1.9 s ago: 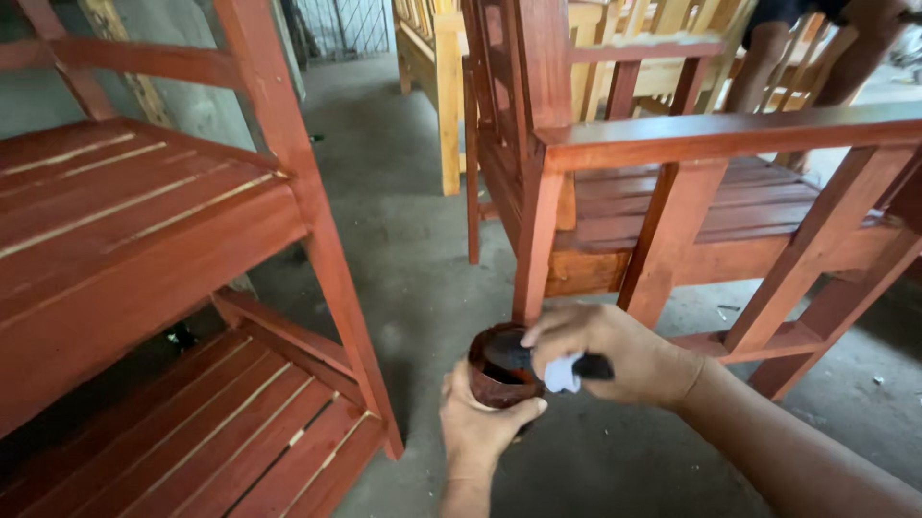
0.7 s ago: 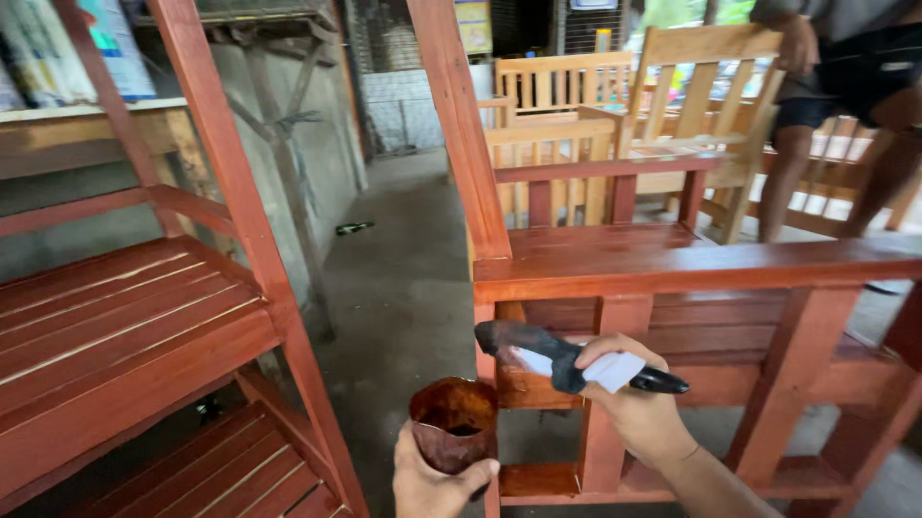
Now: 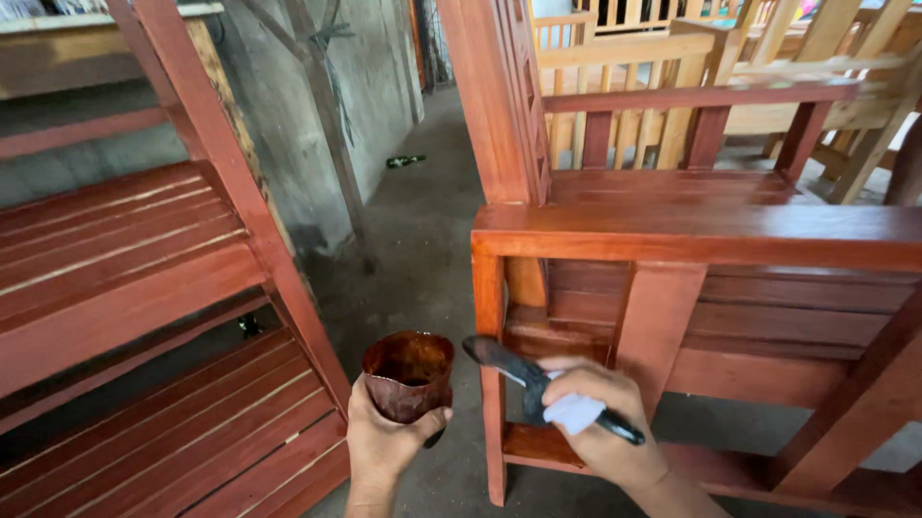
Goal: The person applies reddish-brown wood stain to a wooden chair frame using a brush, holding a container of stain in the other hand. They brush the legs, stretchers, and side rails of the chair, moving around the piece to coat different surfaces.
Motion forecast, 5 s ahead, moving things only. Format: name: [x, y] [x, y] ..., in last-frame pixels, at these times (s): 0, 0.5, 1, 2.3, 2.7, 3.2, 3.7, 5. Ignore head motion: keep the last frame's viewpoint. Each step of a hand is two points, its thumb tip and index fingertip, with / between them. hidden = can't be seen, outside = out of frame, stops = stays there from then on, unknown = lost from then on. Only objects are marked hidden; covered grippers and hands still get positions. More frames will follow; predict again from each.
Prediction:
brown-stained plastic cup: [408, 377] [429, 402] [422, 420] [419, 433] [409, 441] [427, 434] [436, 439] [433, 441]
black paintbrush with white cloth wrap: [547, 388] [532, 453] [517, 489] [499, 469] [485, 517] [554, 500] [543, 485] [543, 482]
left hand: [447, 411]/[392, 364] [461, 431]/[406, 388] [452, 449]/[398, 412] [448, 468]/[394, 423] [438, 475]/[380, 432] [454, 469]/[399, 426] [464, 472]/[413, 427] [461, 474]/[413, 429]
right hand: [549, 409]/[552, 399] [535, 465]/[532, 456] [523, 498]/[518, 490] [504, 484]/[498, 472] outside [553, 508]/[566, 502] [534, 481]/[537, 479] [535, 482]/[551, 469]

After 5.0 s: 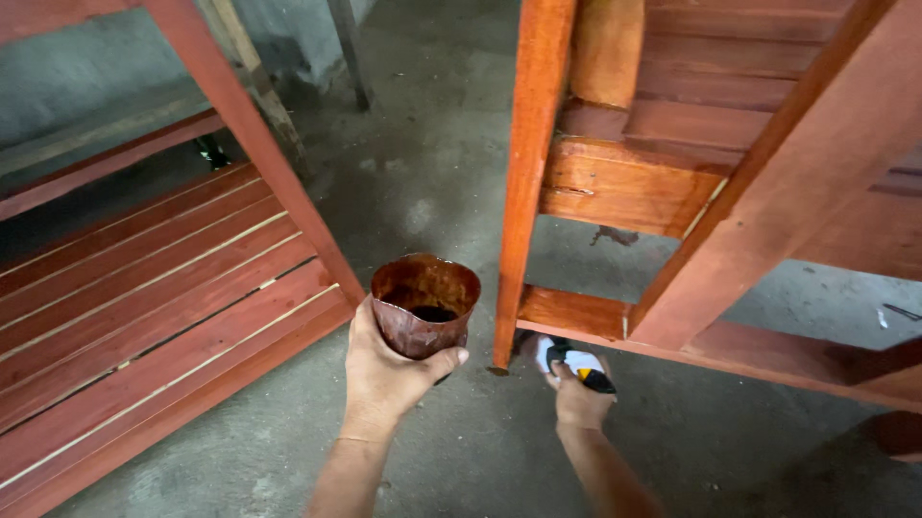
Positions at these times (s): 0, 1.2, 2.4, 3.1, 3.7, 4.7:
brown-stained plastic cup: [424, 307] [418, 314] [445, 309] [427, 318] [414, 300] [348, 258]
black paintbrush with white cloth wrap: [566, 361] [562, 385] [563, 388] [559, 399] [540, 382] [598, 329]
left hand: [464, 354]/[395, 289] [460, 366]/[387, 292] [476, 360]/[401, 294] [463, 375]/[382, 300] [467, 371]/[367, 271] [417, 344]/[313, 222]
right hand: [557, 360]/[578, 347] [577, 398]/[578, 384] [555, 386]/[568, 377] [548, 396]/[560, 382] [525, 396]/[540, 375] [600, 331]/[604, 318]

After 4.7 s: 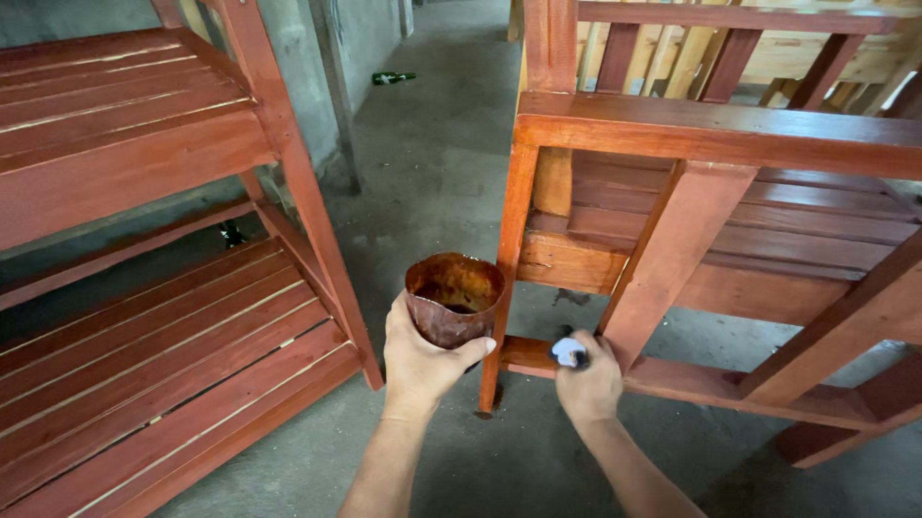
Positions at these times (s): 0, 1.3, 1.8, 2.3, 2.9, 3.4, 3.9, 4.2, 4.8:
brown-stained plastic cup: [454, 301] [411, 292] [402, 262] [381, 263] [383, 280] [391, 297] [428, 336] [467, 369] [531, 379]
black paintbrush with white cloth wrap: [569, 350] [551, 309] [621, 214] [576, 183] [478, 371] [480, 405] [544, 310] [529, 352] [576, 402]
left hand: [491, 339]/[432, 284] [448, 338]/[393, 273] [444, 309]/[374, 240] [421, 302]/[352, 240] [416, 316]/[360, 267] [422, 332]/[373, 285] [455, 377]/[400, 312] [487, 413]/[438, 336] [552, 434]/[518, 349]
right hand: [570, 351]/[572, 342] [535, 317]/[549, 297] [631, 220]/[634, 208] [550, 201]/[559, 173] [482, 405]/[480, 395] [485, 424]/[475, 415] [538, 331]/[530, 312] [537, 375]/[517, 358] [581, 442]/[580, 424]

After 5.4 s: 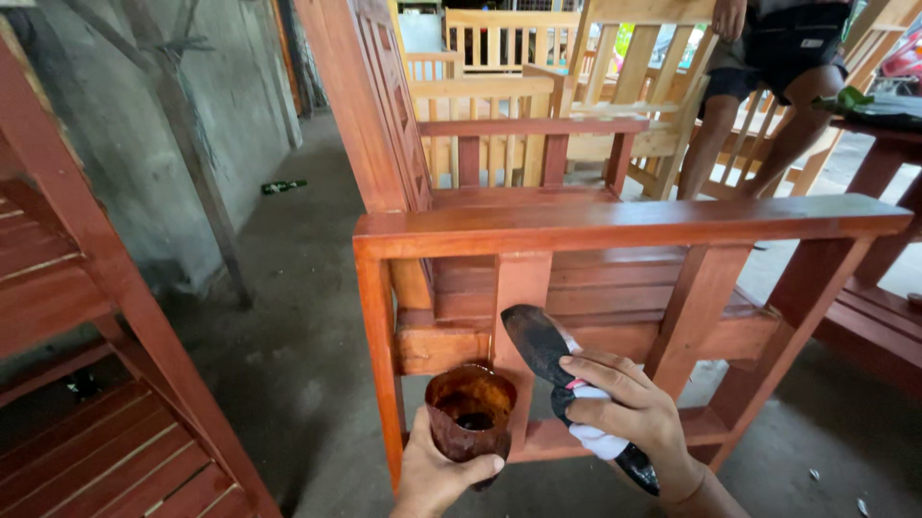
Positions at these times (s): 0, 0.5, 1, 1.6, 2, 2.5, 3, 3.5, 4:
brown-stained plastic cup: [470, 413] [463, 391] [431, 404] [424, 425] [417, 432] [431, 412] [430, 397] [433, 392] [442, 410]
black paintbrush with white cloth wrap: [573, 391] [578, 338] [547, 417] [529, 490] outside [551, 455] [586, 323] [563, 372] [536, 472]
left hand: [497, 458]/[456, 400] [496, 432]/[449, 369] [467, 444]/[419, 399] [460, 463]/[409, 412] [454, 472]/[400, 420] [467, 453]/[417, 406] [466, 436]/[422, 387] [469, 425]/[423, 388] [475, 451]/[428, 407]
right hand: [574, 426]/[576, 410] [576, 376]/[578, 354] [556, 460]/[549, 444] outside/[531, 513] outside [573, 477]/[555, 470] [620, 352]/[590, 334] [574, 413]/[569, 400] [549, 505]/[541, 496]

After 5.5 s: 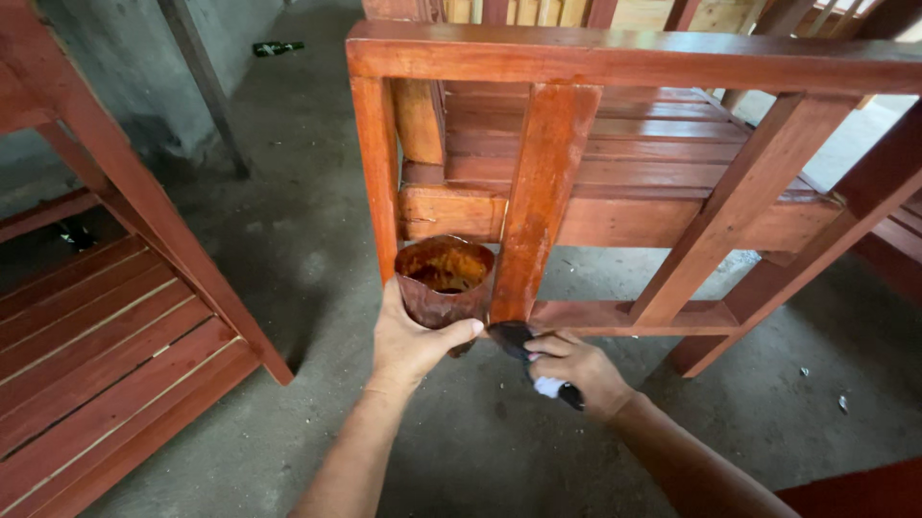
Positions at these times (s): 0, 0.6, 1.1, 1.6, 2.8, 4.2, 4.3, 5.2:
brown-stained plastic cup: [444, 285] [443, 275] [433, 273] [434, 276] [418, 272] [326, 286] [320, 286] [305, 289]
black paintbrush with white cloth wrap: [536, 363] [558, 324] [563, 307] [557, 346] [554, 279] [417, 245] [431, 262] [444, 279]
left hand: [475, 323]/[423, 269] [476, 313]/[427, 260] [466, 308]/[417, 261] [466, 314]/[420, 264] [452, 309]/[405, 262] [365, 322]/[315, 270] [360, 322]/[308, 270] [347, 321]/[298, 276]
right hand: [550, 387]/[541, 375] [580, 351]/[560, 331] [568, 339]/[563, 329] [569, 377]/[558, 358] [554, 300]/[549, 288] [435, 257]/[439, 260] [431, 286]/[439, 272] [431, 317]/[434, 298]

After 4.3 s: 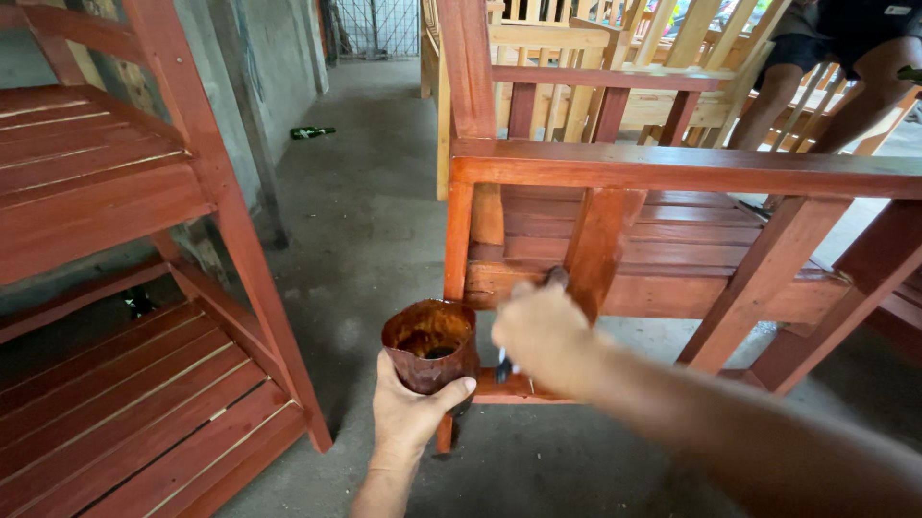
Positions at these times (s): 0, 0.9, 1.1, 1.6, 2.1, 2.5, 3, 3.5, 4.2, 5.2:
brown-stained plastic cup: [431, 348] [414, 350] [415, 352] [412, 350] [412, 349] [417, 353] [410, 355] [394, 360] [383, 364] [484, 359]
black paintbrush with white cloth wrap: [526, 328] [532, 343] [532, 353] [503, 337] [500, 352] [540, 346] [530, 339] [494, 400] [504, 396] [582, 426]
left hand: [469, 380]/[417, 333] [454, 380]/[404, 339] [454, 382]/[403, 339] [455, 377]/[402, 341] [453, 375]/[399, 337] [458, 381]/[405, 342] [451, 383]/[397, 340] [436, 387]/[383, 345] [423, 394]/[373, 350] [518, 396]/[469, 351]
right hand: [527, 349]/[532, 337] [523, 377]/[522, 360] [531, 377]/[529, 377] [505, 367]/[508, 371] [501, 378]/[502, 381] [552, 370]/[544, 363] [528, 360]/[525, 334] [497, 414]/[481, 401] [511, 405]/[502, 383] [590, 442]/[585, 426]

